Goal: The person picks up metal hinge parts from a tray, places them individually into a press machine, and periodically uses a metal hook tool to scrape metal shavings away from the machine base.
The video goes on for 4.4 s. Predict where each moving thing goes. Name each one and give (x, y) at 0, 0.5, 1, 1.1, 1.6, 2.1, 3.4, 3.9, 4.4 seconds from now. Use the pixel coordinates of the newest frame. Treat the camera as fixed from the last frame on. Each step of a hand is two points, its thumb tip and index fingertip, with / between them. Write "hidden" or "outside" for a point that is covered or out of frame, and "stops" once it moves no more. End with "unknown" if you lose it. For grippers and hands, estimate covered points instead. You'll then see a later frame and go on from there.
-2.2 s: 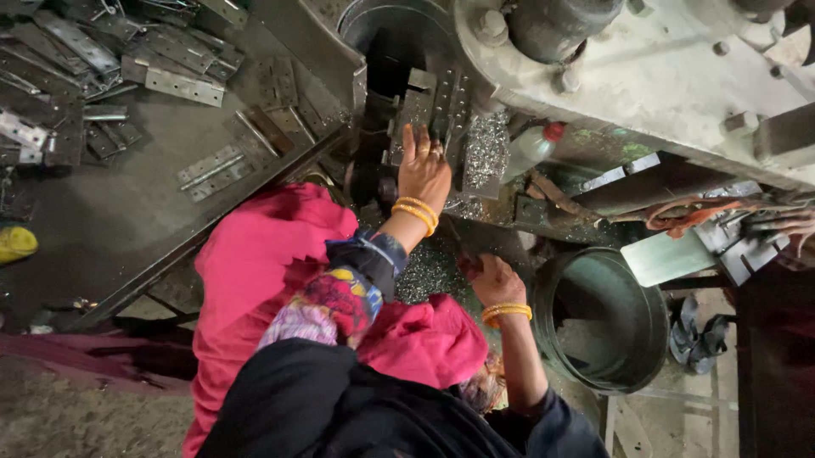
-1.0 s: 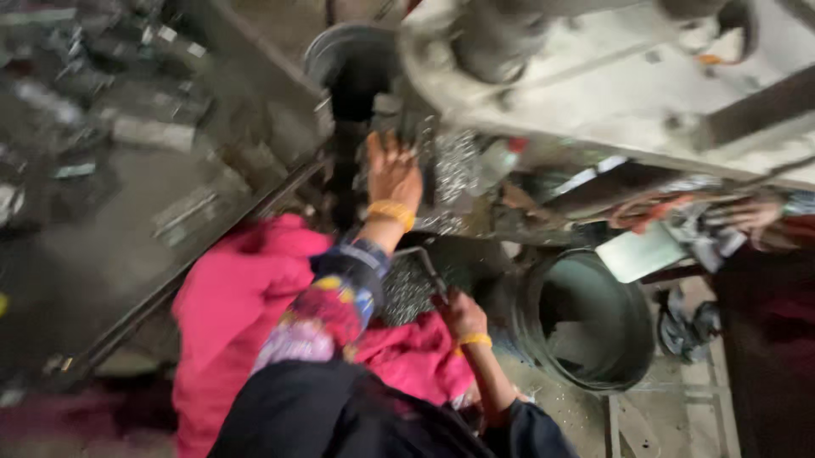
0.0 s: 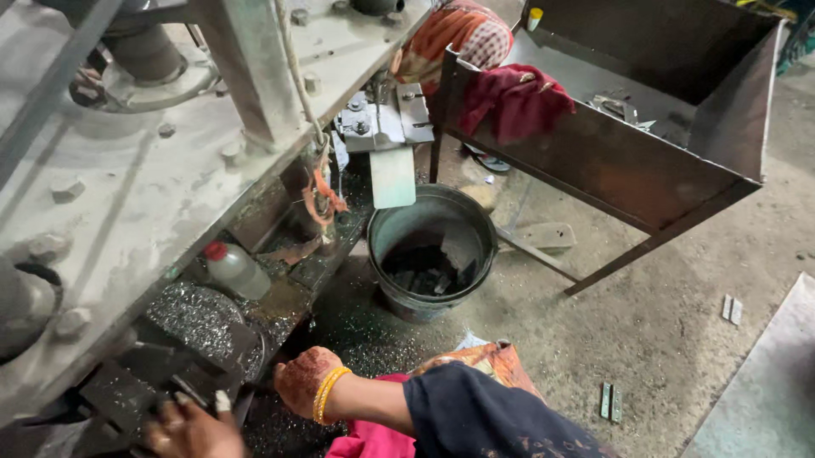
bent metal lever handle: (265, 385) (266, 379) (268, 380) (276, 376) (301, 375) (301, 374) (276, 383) (276, 383) (270, 387)
dark steel hinge: (189, 392) (176, 379) (153, 366) (157, 361) (156, 356) (151, 348) hidden hidden hidden
left hand: (217, 397)/(178, 388) (212, 387)/(176, 377) (201, 371)/(159, 359) (187, 370)/(157, 360) (193, 367)/(167, 355) (181, 360)/(158, 348) outside outside outside
right hand: (284, 389)/(295, 378) (282, 411)/(299, 366) (279, 398)/(296, 365) (288, 390)/(300, 361) (325, 376)/(340, 363) (327, 378)/(338, 363) (308, 382)/(312, 354) (258, 356)/(267, 338) (271, 359)/(282, 347)

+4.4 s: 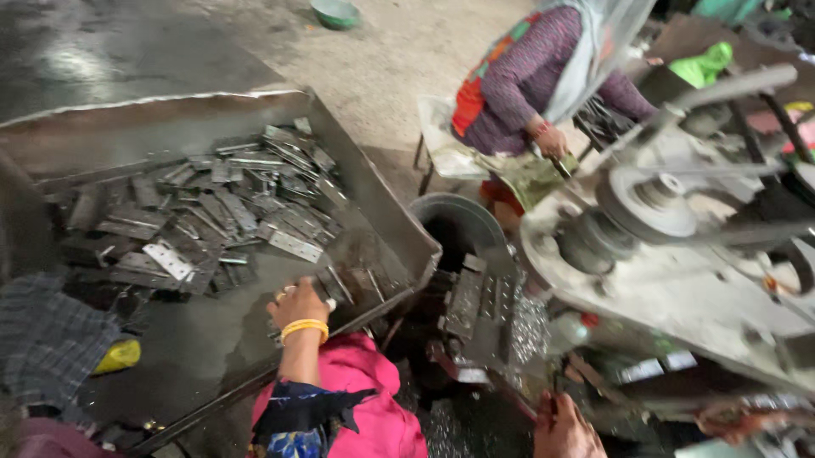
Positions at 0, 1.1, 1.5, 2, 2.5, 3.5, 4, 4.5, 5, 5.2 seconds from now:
bent metal lever handle: (516, 397) (531, 383) (534, 382) (529, 381) (522, 383) (488, 419) (494, 407) (493, 407) (497, 419) (508, 396)
grey steel hinge: (280, 324) (282, 301) (283, 315) (355, 287) (481, 333) (485, 307) (491, 288) (489, 285) (496, 281) (495, 308)
left hand: (329, 308)/(311, 281) (284, 314)/(277, 296) (268, 320)/(268, 309) (343, 302)/(342, 281) (493, 364)/(479, 335) (491, 330)/(485, 308) (494, 319)/(490, 296) (488, 311)/(490, 292) (494, 303)/(495, 283) (493, 354)/(485, 323)
right hand: (545, 391)/(553, 395) (552, 386)/(561, 393) (553, 384)/(559, 393) (551, 382)/(558, 395) (533, 395)/(545, 392) (489, 439)/(502, 456) (492, 436)/(505, 443) (496, 430)/(512, 442) (497, 440)/(512, 445) (523, 424)/(533, 406)

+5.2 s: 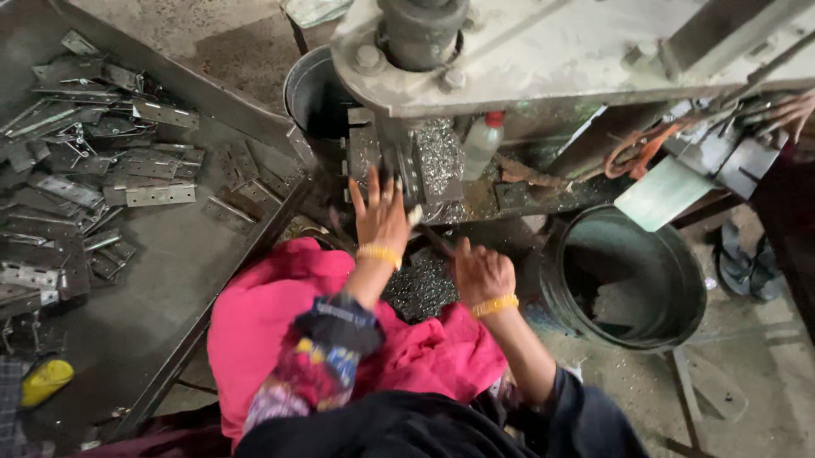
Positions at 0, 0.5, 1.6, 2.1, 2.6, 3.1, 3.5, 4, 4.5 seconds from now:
bent metal lever handle: (442, 244) (447, 249) (448, 249) (447, 256) (449, 258) (447, 250) (442, 258) (443, 268) (447, 237)
grey steel hinge: (399, 165) (398, 152) (394, 160) (394, 157) (394, 154) (385, 146) (385, 146) hidden hidden
left hand: (412, 213)/(394, 187) (422, 183)/(417, 175) (409, 190)/(395, 168) (406, 181)/(395, 161) (402, 181)/(394, 163) (394, 171)/(390, 147) (394, 174)/(391, 153) (388, 190)/(388, 167) (271, 197)/(243, 185)
right hand: (463, 262)/(468, 241) (465, 257)/(468, 244) (458, 267)/(476, 263) (456, 276)/(472, 275) (454, 275)/(470, 274) (452, 268)/(468, 267) (450, 274)/(468, 280) (445, 286)/(459, 284) (464, 233)/(476, 227)

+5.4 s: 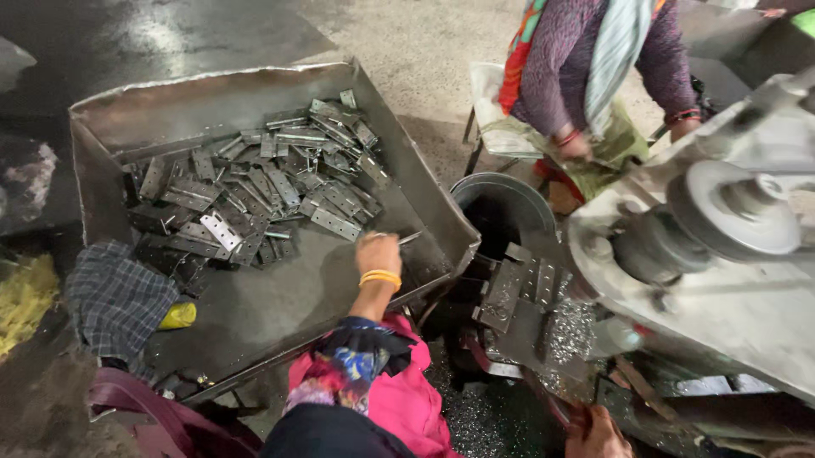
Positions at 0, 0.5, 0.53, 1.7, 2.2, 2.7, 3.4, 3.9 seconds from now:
bent metal lever handle: (550, 401) (537, 397) (537, 398) (537, 400) (545, 414) (584, 413) stops
rust-tinged steel hinge: (386, 238) (388, 258) (384, 260) (396, 288) (515, 364) (366, 256) (342, 272) (342, 272)
left hand: (390, 248)/(391, 246) (373, 267)/(370, 248) (375, 271)/(368, 250) (401, 301)/(409, 276) (501, 355)/(514, 338) (369, 273)/(378, 244) (482, 406)/(521, 394) (481, 452)/(513, 438)
right hand: (581, 414)/(587, 400) (560, 420)/(570, 412) (560, 420)/(569, 412) (559, 427)/(571, 421) (555, 433)/(583, 409) (495, 393)/(512, 364) (509, 408)/(528, 378) (491, 430)/(494, 412)

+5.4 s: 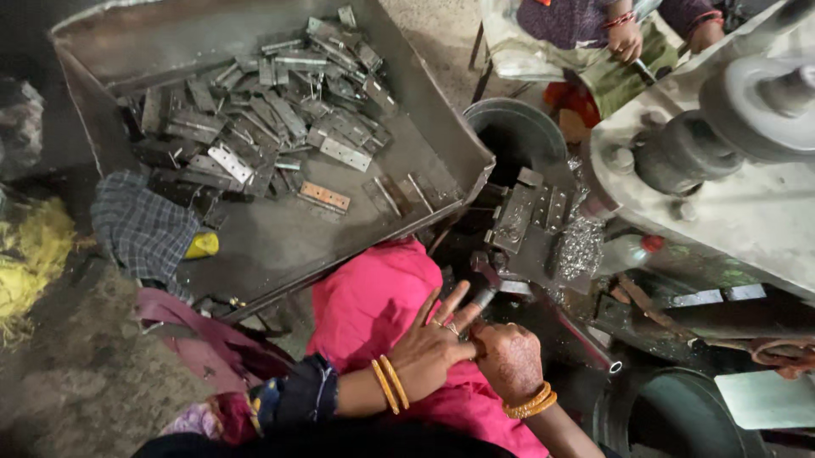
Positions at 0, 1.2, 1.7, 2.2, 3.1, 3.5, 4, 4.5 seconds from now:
bent metal lever handle: (570, 328) (549, 318) (545, 317) (540, 315) (522, 336) (521, 341) (521, 336) (517, 343)
rust-tinged steel hinge: (323, 197) (318, 217) (527, 249) (525, 238) (528, 232) (527, 235) (530, 232) (531, 230)
left hand: (456, 353)/(477, 352) (311, 225)/(309, 203) (509, 265)/(509, 243) (518, 264)/(517, 238) (519, 262)/(515, 239) (522, 267)/(517, 242) (520, 256)/(516, 235) (521, 260)/(518, 236)
right hand: (478, 340)/(476, 335) (549, 332)/(569, 331) (541, 335)/(563, 328) (537, 336)/(554, 330) (521, 355)/(533, 365) (514, 354)/(524, 364) (512, 358)/(526, 364) (507, 364)/(522, 370)

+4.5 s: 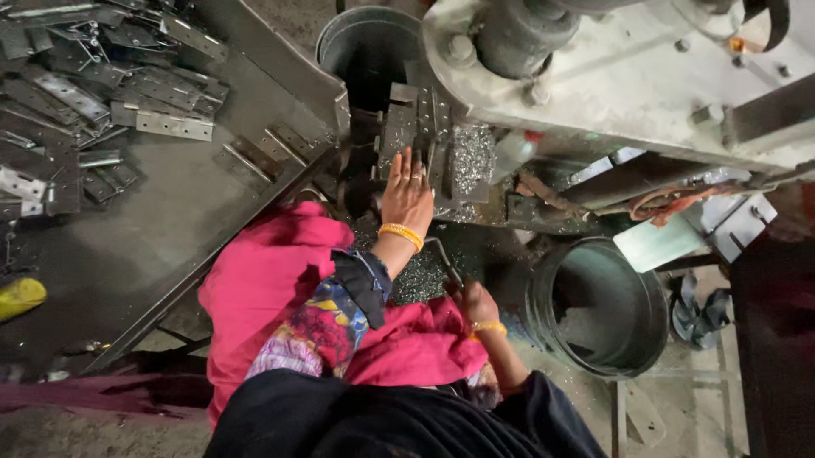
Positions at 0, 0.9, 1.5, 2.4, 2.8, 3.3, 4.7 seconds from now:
bent metal lever handle: (450, 267) (443, 257) (448, 258) (445, 263) (463, 242) (452, 241) (450, 266)
rust-tinged steel hinge: (423, 153) (419, 144) (417, 138) (422, 122) (433, 207) (400, 173) (422, 159)
left hand: (426, 186)/(419, 162) (422, 178)/(420, 155) (420, 174)/(421, 151) (426, 145)/(426, 122) (427, 239)/(427, 210) (404, 194)/(398, 176) (434, 190)/(420, 164)
right hand: (446, 289)/(461, 289) (447, 280)/(462, 284) (450, 279)/(464, 283) (443, 281)/(456, 285) (464, 248)/(482, 245) (456, 262)/(473, 253) (454, 280)/(469, 287)

